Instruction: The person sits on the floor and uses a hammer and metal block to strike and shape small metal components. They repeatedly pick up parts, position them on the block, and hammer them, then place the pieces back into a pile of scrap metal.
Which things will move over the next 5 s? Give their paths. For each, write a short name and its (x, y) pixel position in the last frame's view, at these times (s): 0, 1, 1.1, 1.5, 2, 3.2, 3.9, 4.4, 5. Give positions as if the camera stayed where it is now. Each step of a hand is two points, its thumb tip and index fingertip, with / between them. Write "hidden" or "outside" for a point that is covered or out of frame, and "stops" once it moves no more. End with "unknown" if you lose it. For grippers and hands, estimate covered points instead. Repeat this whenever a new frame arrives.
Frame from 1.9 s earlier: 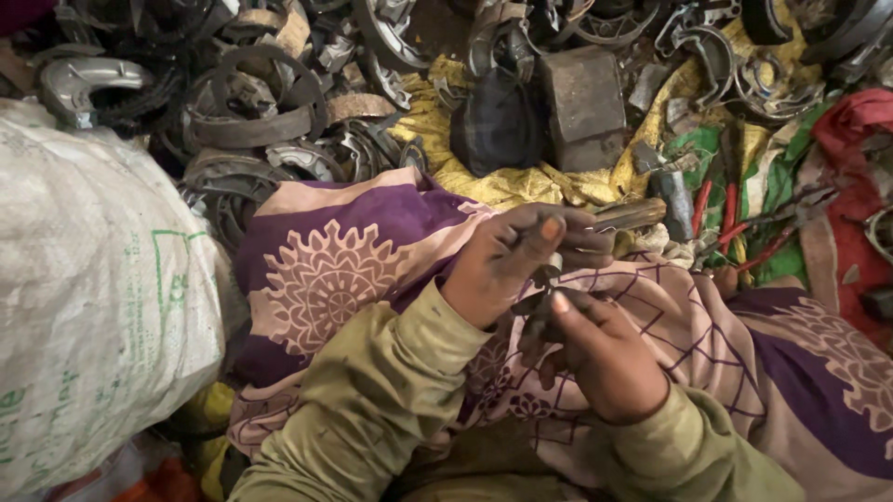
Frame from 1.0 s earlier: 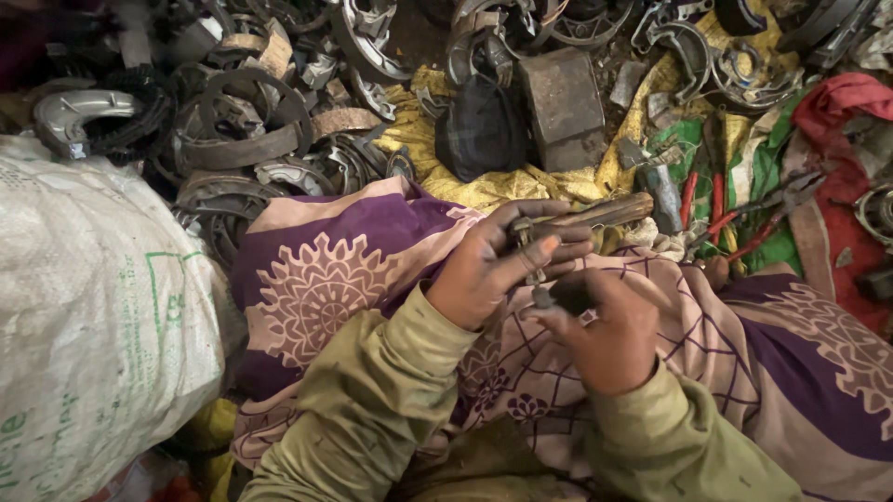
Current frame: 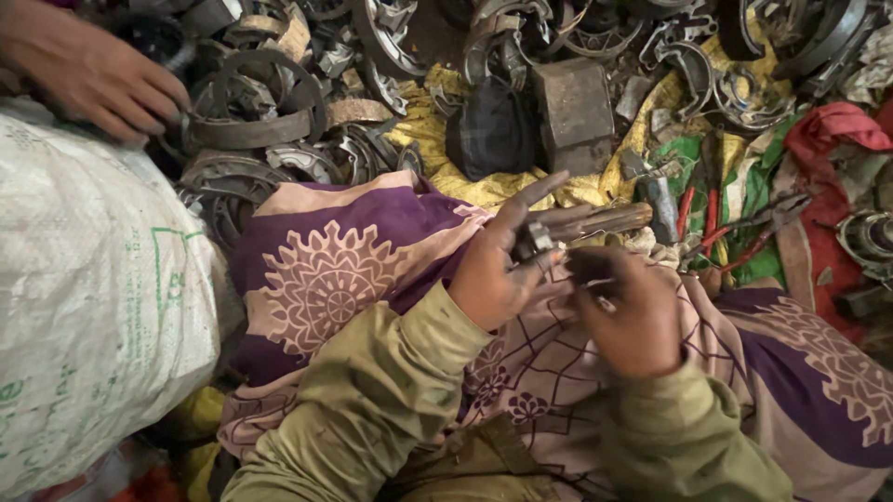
small silver metal part: (539, 240) (565, 275) (567, 274) (568, 269) (569, 279) (575, 268) (575, 279) (573, 278) (557, 250)
small dark metal piece: (589, 271) (615, 278) (615, 278) (607, 278) (601, 266) hidden hidden hidden (595, 275)
left hand: (556, 259)/(561, 180) (574, 300)/(591, 194) (569, 301)/(594, 198) (568, 273)/(595, 204) (572, 272)/(599, 209) (567, 287)/(589, 213) (570, 299)/(602, 222) (584, 291)/(603, 221) (576, 263)/(582, 220)
right hand: (573, 291)/(577, 250) (575, 289)/(594, 267) (577, 287)/(595, 269) (572, 279)/(593, 258) (577, 270)/(591, 252) (616, 260)/(588, 245) (614, 253)/(594, 254) (625, 252)/(598, 281) (628, 245)/(580, 253)

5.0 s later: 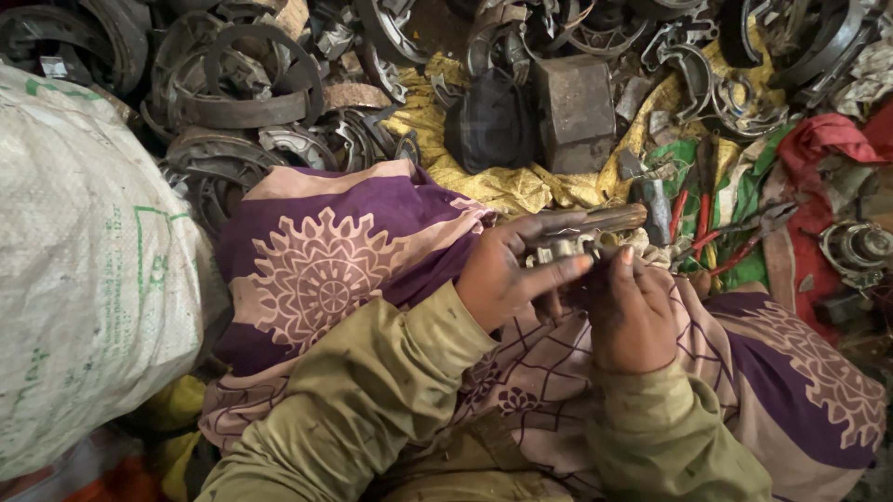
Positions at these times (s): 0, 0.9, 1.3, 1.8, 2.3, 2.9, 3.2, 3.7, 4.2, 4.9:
small silver metal part: (561, 252) (546, 247) (541, 248) (520, 259) hidden hidden hidden hidden hidden hidden
small dark metal piece: (597, 279) (599, 280) (596, 283) (601, 288) (580, 237) (595, 233) (670, 225) (802, 160) (845, 123) (852, 124)
left hand: (580, 267)/(587, 223) (542, 225)/(563, 243) (538, 225)/(564, 223) (541, 285)/(539, 229) unknown
right hand: (632, 250)/(582, 256) (642, 256)/(593, 259) (641, 260)/(595, 258) (635, 286)/(614, 277) (601, 198)/(596, 190) (611, 187)/(614, 187) (708, 209)/(711, 175) (844, 126)/(826, 124) (840, 116)/(819, 112) (837, 113)/(804, 123)

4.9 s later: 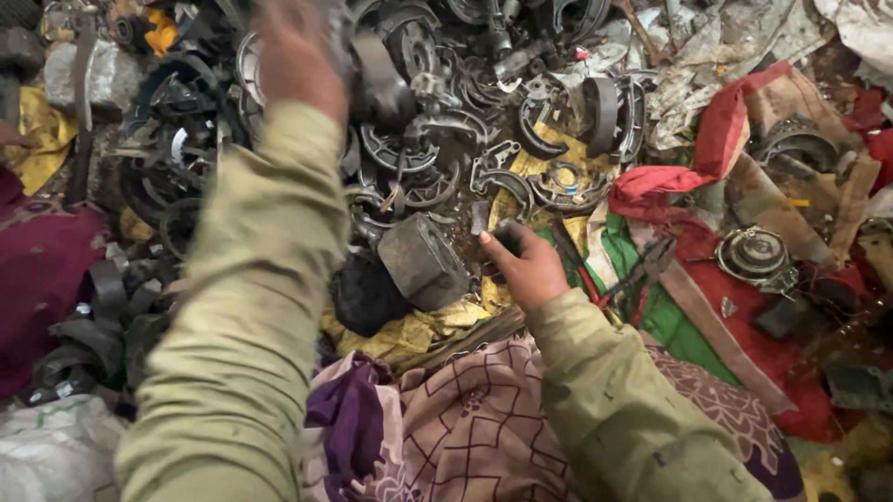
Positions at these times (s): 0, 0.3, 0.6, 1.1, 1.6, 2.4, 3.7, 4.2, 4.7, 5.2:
small dark metal piece: (508, 237) (504, 236) (496, 237) (492, 234) (493, 239) (460, 294) (467, 291) (462, 321) (484, 296) (494, 303)
curved grey brake shoe: hidden hidden (343, 212) (337, 210) (284, 259) (398, 322) (412, 332) (422, 375) (431, 329) (450, 269)
small dark curved brake shoe piece: hidden hidden hidden hidden (223, 267) (387, 286) (387, 288) (338, 271) (349, 271) (359, 271)
black cloth: (366, 293) (366, 293) (366, 293) (366, 293) (366, 293) (366, 293) (366, 293) (366, 293) (375, 284) (273, 270)
left hand: (314, 37)/(302, 7) (297, 81)/(308, 69) (340, 197)/(320, 178) (329, 240)/(307, 217) (240, 268)/(234, 273) (352, 306)/(354, 291) (353, 308)/(369, 298) (304, 295)/(317, 292) (375, 311)/(375, 274) (233, 288)/(253, 250)
right hand: (484, 239)/(486, 248) (482, 236)/(483, 245) (475, 235)/(476, 242) (470, 235)/(472, 240) (473, 238)/(472, 238) (442, 311)/(440, 287) (456, 298)/(455, 295) (449, 340)/(451, 329) (466, 298)/(470, 295) (498, 249)/(484, 265)

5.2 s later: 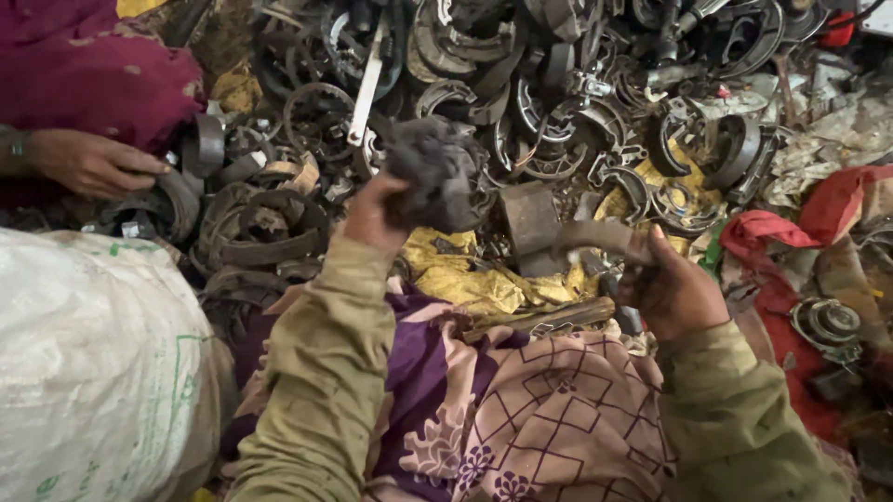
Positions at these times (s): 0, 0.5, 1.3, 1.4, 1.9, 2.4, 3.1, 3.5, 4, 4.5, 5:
small dark metal piece: (635, 283) (632, 291) (620, 282) (618, 281) (611, 276) (623, 279) hidden hidden hidden hidden hidden
curved grey brake shoe: (600, 237) (585, 257) (587, 268) (587, 268) (543, 202) (505, 219) (497, 211) (496, 214) (500, 215) (492, 210) hidden
black cloth: (430, 177) (517, 225) (549, 279) (548, 278) (526, 252) (491, 237) (489, 234) (492, 233) (493, 235) (490, 232) (491, 228)
wooden-handled hammer: (569, 315) (569, 315) (569, 315) (569, 315) (569, 315) (569, 315) (555, 309) (557, 306) (567, 305) (603, 272) (532, 280)
left hand: (401, 179)/(423, 150) (499, 258)/(509, 246) (547, 320)/(567, 240) (550, 315)/(560, 246) (543, 272)/(532, 194) (485, 252)/(483, 210) (488, 255)/(473, 208) (487, 255)/(471, 211) (482, 252)/(472, 209) stops
right hand: (664, 233)/(639, 245) (647, 244)/(617, 263) (609, 255)/(592, 268) (609, 256)/(591, 264) (624, 248)/(602, 269) (645, 240)/(616, 259) (579, 303)/(569, 300) (590, 296)/(581, 295) (606, 281)/(592, 285) (577, 305)/(609, 262) (518, 300)/(537, 294)

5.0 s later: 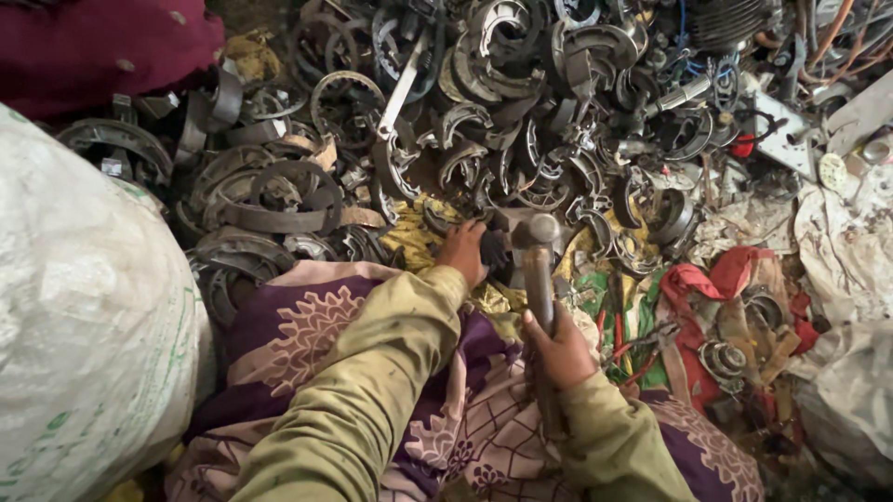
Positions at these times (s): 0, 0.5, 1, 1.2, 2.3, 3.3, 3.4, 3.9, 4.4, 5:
wooden-handled hammer: (540, 300) (541, 301) (542, 299) (542, 299) (571, 345) (570, 363) (583, 366) (570, 308) (584, 349) (639, 303)
right hand: (526, 316)/(537, 314) (526, 318)/(535, 315) (526, 314)/(532, 312) (525, 313)/(532, 311) (562, 364)/(556, 329) (557, 355)/(568, 324) (572, 361)/(578, 335) (563, 304)/(580, 285) (580, 342)/(583, 312) (707, 307)/(612, 265)

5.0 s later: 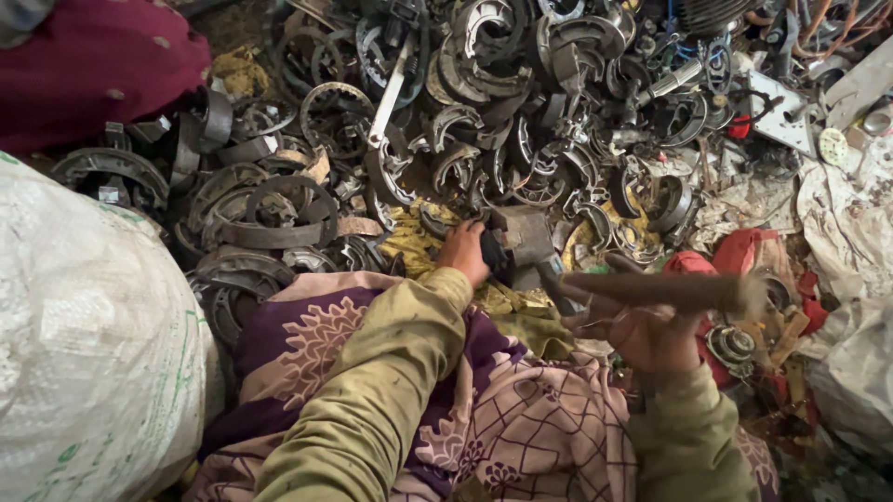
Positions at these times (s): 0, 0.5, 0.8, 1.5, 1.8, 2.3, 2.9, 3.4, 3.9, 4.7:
wooden-handled hammer: (635, 290) (625, 310) (674, 320) (687, 333) (618, 290) (731, 342) (653, 287) (650, 288) (633, 284) (753, 353)
right hand: (702, 290)/(606, 254) (629, 295)/(652, 269) (740, 319)/(730, 321) (767, 345)/(737, 329) (650, 295)/(647, 291) (728, 336)/(723, 327) (698, 269)/(692, 269) (747, 277)/(702, 277) (727, 265)/(682, 272) (701, 365)/(709, 355)

